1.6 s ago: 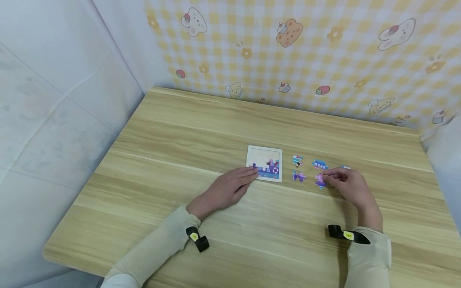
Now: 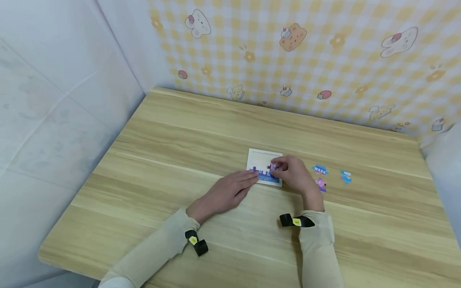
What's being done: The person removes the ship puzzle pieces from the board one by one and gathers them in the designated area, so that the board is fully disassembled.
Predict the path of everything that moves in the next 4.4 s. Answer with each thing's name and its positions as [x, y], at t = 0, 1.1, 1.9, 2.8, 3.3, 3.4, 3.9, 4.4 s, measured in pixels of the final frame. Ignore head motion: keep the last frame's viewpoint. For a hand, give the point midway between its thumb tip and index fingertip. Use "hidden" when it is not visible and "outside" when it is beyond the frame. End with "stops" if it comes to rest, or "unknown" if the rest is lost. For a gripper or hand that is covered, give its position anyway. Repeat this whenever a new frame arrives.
purple and pink puzzle piece: [274, 167] [275, 166] [275, 165] [300, 170] [347, 190] [348, 192] stops
right hand: [269, 168] [269, 167] [273, 166] [302, 169] [351, 189] [352, 190] [349, 191] [354, 190]

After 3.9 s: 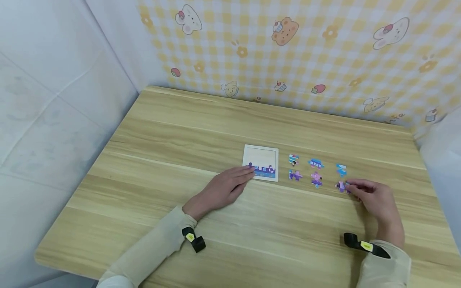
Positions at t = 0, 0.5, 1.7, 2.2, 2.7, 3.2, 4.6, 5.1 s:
right hand: [344, 185] [350, 183] [315, 168] [248, 161] [246, 168] [246, 168] [247, 166] [254, 163]

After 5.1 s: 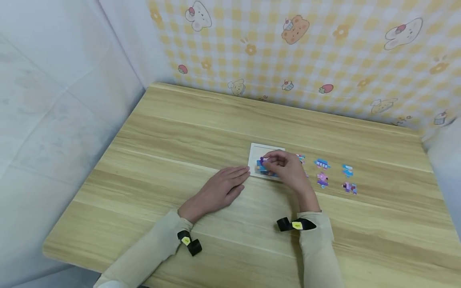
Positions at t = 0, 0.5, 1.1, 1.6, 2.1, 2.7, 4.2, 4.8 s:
blue and purple corner puzzle piece: [262, 165] [298, 191] stops
right hand: [262, 161] [300, 189] [302, 193] [302, 191] [298, 180] [263, 162] [262, 169] [261, 169]

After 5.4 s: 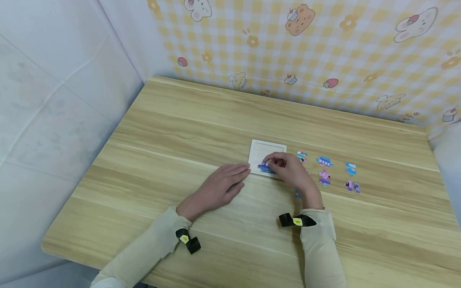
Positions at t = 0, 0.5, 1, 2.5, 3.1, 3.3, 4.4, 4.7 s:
wide ship hull puzzle piece: [266, 167] [265, 167] [264, 167] [328, 200] [329, 200] [334, 202] stops
right hand: [264, 163] [266, 164] [264, 164] [333, 199] [334, 196] [328, 187] [274, 170] [275, 169]

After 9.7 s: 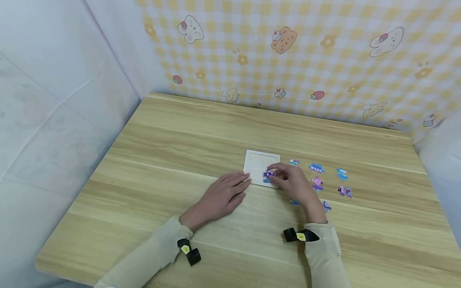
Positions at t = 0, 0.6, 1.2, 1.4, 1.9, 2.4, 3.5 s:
lifebuoy corner puzzle piece: [268, 176] [286, 182] [341, 205] [344, 208] [348, 211] stops
right hand: [266, 175] [284, 180] [343, 206] [348, 209] [352, 211] stops

